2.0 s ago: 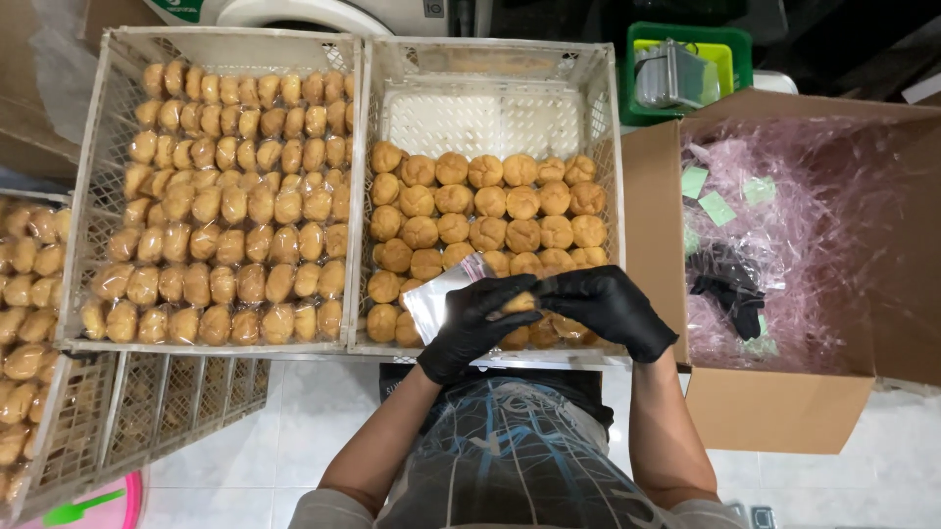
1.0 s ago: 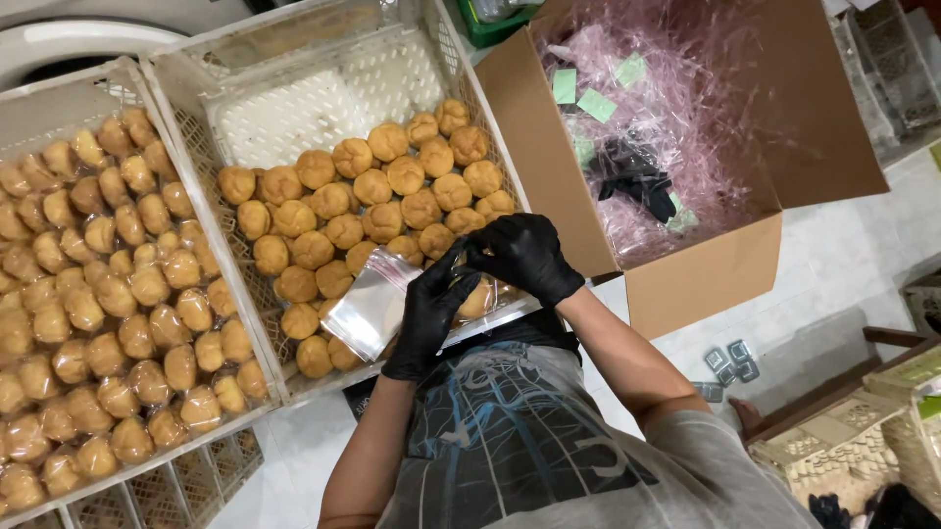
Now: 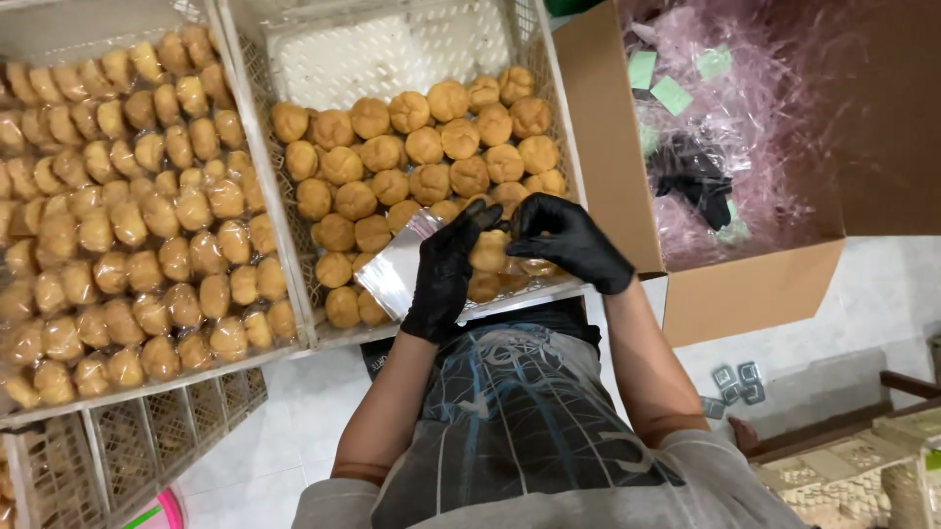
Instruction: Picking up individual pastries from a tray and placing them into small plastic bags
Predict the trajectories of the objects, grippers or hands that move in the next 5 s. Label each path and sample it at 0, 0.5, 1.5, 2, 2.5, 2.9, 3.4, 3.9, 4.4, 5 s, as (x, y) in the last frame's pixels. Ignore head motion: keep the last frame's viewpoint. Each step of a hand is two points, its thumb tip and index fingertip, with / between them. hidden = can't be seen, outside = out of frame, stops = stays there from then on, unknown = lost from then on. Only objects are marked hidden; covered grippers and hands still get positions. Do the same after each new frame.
round golden pastry: (490, 253) (490, 282) hidden hidden hidden hidden hidden hidden hidden hidden
round golden pastry: (515, 84) (515, 84) (473, 82) (473, 82) (461, 160) (457, 208) (451, 225) (463, 246) (481, 253) (474, 261)
small clear plastic bag: (493, 248) (493, 280) hidden hidden hidden hidden hidden hidden hidden hidden
small clear plastic bag: hidden hidden hidden hidden (385, 243) (426, 241) (435, 242) (452, 254) (475, 249) (480, 252)
left hand: (484, 237)/(493, 215) (482, 273)/(474, 236) (391, 244)/(395, 228) (392, 238)/(392, 225) (361, 224)/(352, 213) (433, 234)/(424, 208) (456, 249)/(428, 217) (475, 258)/(460, 222) (495, 239)/(481, 197) (472, 241)/(470, 207)
right hand: (503, 251)/(511, 226) (519, 260)/(515, 269) (454, 95)/(453, 69) (462, 93)/(463, 65) (456, 166)/(455, 120) (455, 183)/(466, 184) (474, 238)/(466, 219) (492, 242)/(480, 229) (482, 213)/(486, 196) (763, 108)/(777, 92)

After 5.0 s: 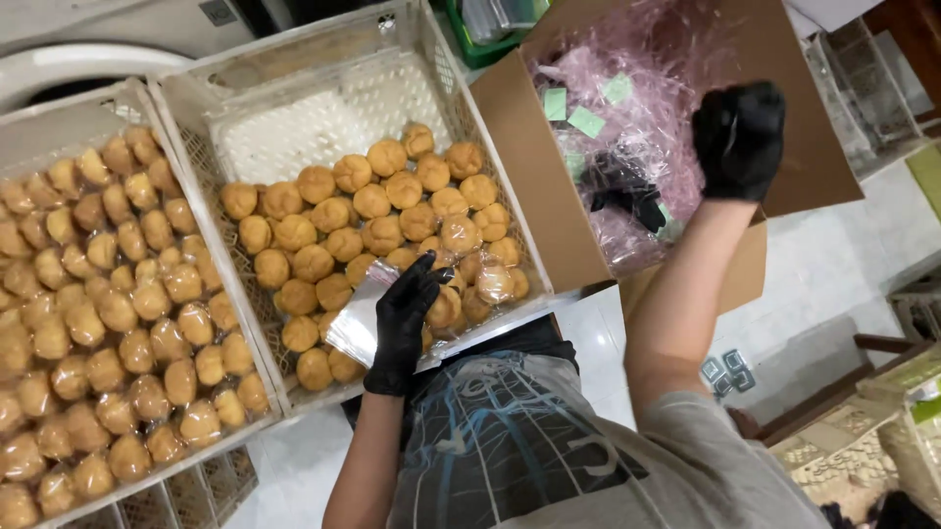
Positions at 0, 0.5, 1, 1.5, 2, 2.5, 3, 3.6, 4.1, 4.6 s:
round golden pastry: (418, 140) (418, 140) (418, 140) (418, 140) (418, 140) (413, 136) (377, 161) (406, 235) (410, 242) (414, 249)
small clear plastic bag: hidden hidden hidden hidden hidden hidden (359, 312) (379, 295) (386, 281) (401, 268)
left hand: (435, 287)/(428, 256) (430, 287)/(427, 255) (430, 322)/(431, 305) (422, 306)/(400, 267) (363, 294)/(350, 285) (344, 291)/(341, 274) (340, 283)/(311, 274) (362, 271)/(342, 263) (375, 278)/(367, 268) (397, 267)/(381, 265)
right hand: (671, 126)/(679, 111) (509, 237)/(493, 221) (454, 277)/(443, 278) (451, 280)/(450, 268) (390, 132)/(394, 101) (400, 154)/(413, 137) (374, 176)/(361, 137) (406, 216)/(399, 185) (407, 206)/(399, 199) (406, 223)/(411, 221)

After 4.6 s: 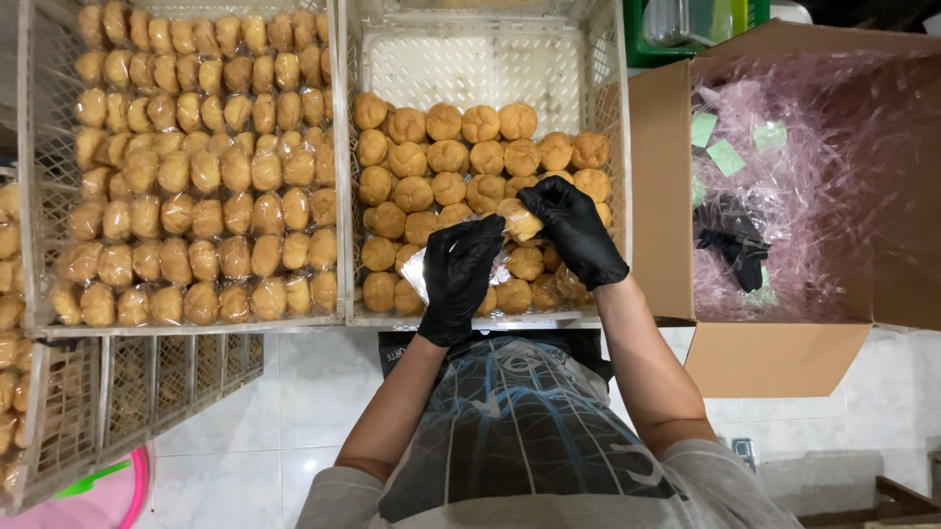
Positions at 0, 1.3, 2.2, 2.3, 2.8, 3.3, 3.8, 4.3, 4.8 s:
round golden pastry: (519, 219) (530, 224) (529, 231) (524, 230) (525, 239) (521, 251) (522, 254) (515, 270) (537, 275)
small clear plastic bag: (503, 232) (506, 246) (513, 247) (511, 246) (512, 251) (513, 259) (515, 262) (514, 272) (535, 273)
left hand: (502, 230)/(489, 222) (526, 251)/(504, 215) (536, 257)/(517, 218) (527, 253)/(508, 219) (530, 265)/(509, 221) (532, 268)/(522, 232) (540, 274)/(522, 229) (543, 277)/(531, 240) (553, 268)/(548, 225)
right hand: (523, 191)/(527, 192) (522, 232)/(540, 195) (523, 243)/(538, 225) (525, 245)/(539, 230) (532, 247)/(542, 239) (535, 262)/(533, 249) (533, 254)/(533, 241) (549, 273)/(537, 276) (546, 221)/(563, 205)

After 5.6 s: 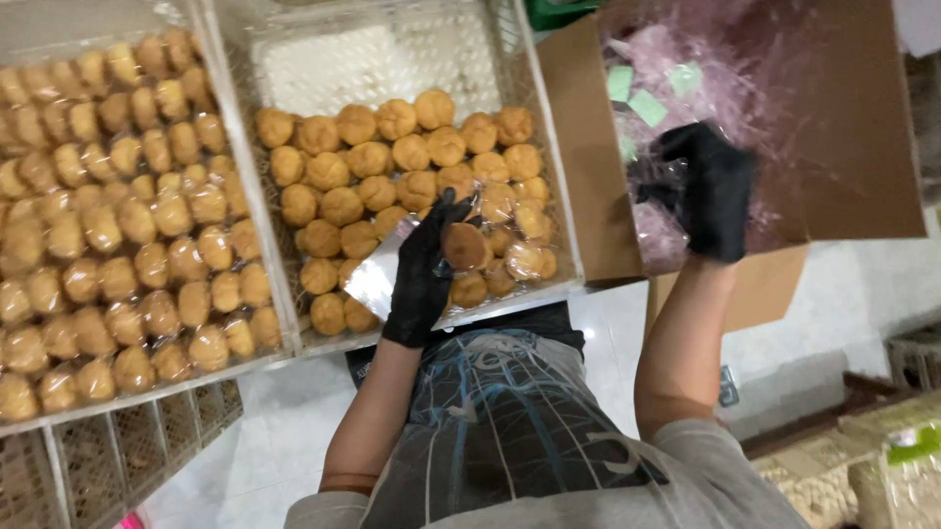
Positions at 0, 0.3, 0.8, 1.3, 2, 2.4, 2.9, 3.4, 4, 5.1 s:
round golden pastry: (465, 245) (462, 260) (474, 282) (481, 201) hidden hidden hidden hidden hidden hidden
round golden pastry: (434, 109) (434, 109) (434, 109) (434, 109) (424, 106) (409, 239) (423, 217) (444, 228) (481, 254) (497, 261)
small clear plastic bag: (466, 235) (463, 255) (473, 280) (481, 201) hidden hidden hidden hidden hidden hidden
small clear plastic bag: hidden hidden hidden hidden hidden (400, 279) (375, 260) (425, 254) (473, 260) (495, 261)
left hand: (464, 243)/(460, 202) (450, 236)/(453, 214) (453, 263)/(452, 244) (424, 247)/(413, 216) (385, 251)/(379, 232) (386, 246)/(381, 233) (344, 240)/(336, 227) (443, 253)/(414, 218) (485, 270)/(469, 241) (496, 250)/(481, 223)
right hand: (695, 123)/(682, 130) (473, 265)/(485, 240) (489, 247)/(483, 245) (487, 192)/(487, 175) (425, 140)/(419, 84) (401, 259)/(391, 215) (408, 235)/(416, 192) (442, 245)/(444, 206) (488, 251)/(493, 235) (511, 244)/(534, 250)

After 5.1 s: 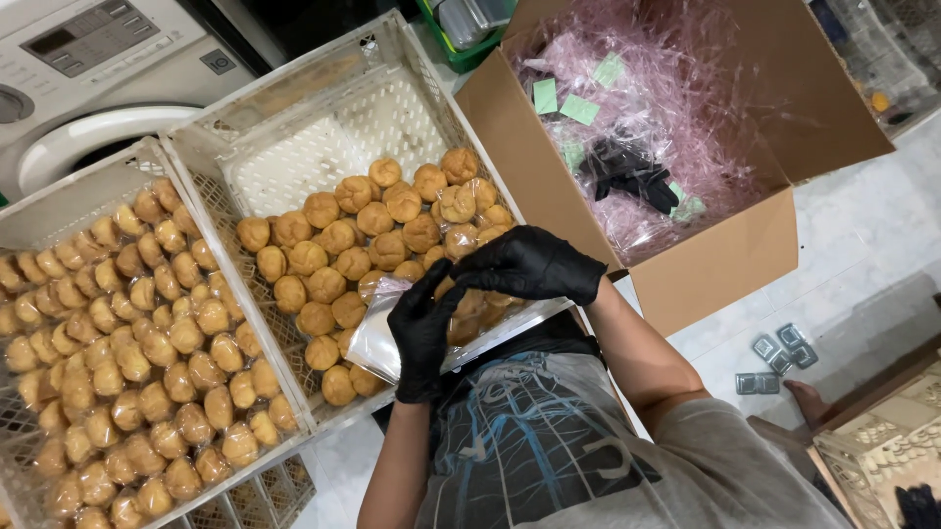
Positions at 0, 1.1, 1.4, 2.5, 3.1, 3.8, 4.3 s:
round golden pastry: (465, 298) (473, 285) (476, 300) (469, 290) (454, 285) (444, 311) hidden
small clear plastic bag: (463, 298) (471, 292) (476, 301) (474, 279) (463, 280) (457, 310) hidden
left hand: (468, 286)/(446, 267) (500, 289)/(472, 255) (510, 295)/(485, 264) (467, 270)/(467, 241) (448, 268)/(447, 246) (462, 322)/(440, 286) (357, 310)/(357, 312)
right hand: (465, 282)/(491, 280) (482, 281)/(481, 264) (504, 274)/(506, 271) (671, 59)/(669, 40) (473, 278)/(477, 254) (475, 301)/(472, 289) (387, 173)/(385, 157)

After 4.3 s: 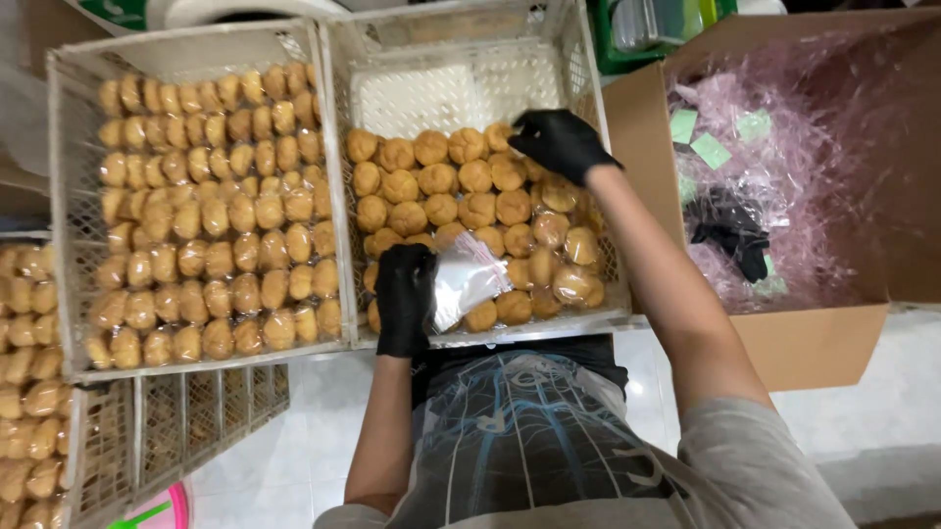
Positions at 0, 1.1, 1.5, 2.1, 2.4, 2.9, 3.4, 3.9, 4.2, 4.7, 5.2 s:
round golden pastry: (501, 138) (536, 224) (529, 229) (527, 222) (537, 216) (512, 235) (554, 219) (545, 229) (536, 238) (541, 249) (547, 255)
small clear plastic bag: hidden (518, 254) (518, 256) (518, 256) (514, 258) (508, 264) (521, 256) (524, 257) (525, 261) (533, 265) (543, 267)
left hand: (430, 256)/(429, 259) (515, 253)/(514, 238) (518, 255)/(512, 239) (508, 248)/(501, 234) (505, 256)/(480, 225) (509, 259)/(489, 225) (511, 258)/(494, 235) (528, 261)/(505, 229) (534, 259)/(512, 232) (545, 279)/(518, 239) (546, 289)/(528, 239)
right hand: (513, 143)/(514, 127) (529, 219)/(551, 202) (525, 215)/(539, 208) (523, 215)/(543, 199) (525, 218)/(548, 193) (521, 258)/(526, 223) (544, 236)/(562, 193) (545, 241)/(558, 213) (535, 252)/(550, 227) (546, 258)/(549, 240) (554, 261)/(558, 235)

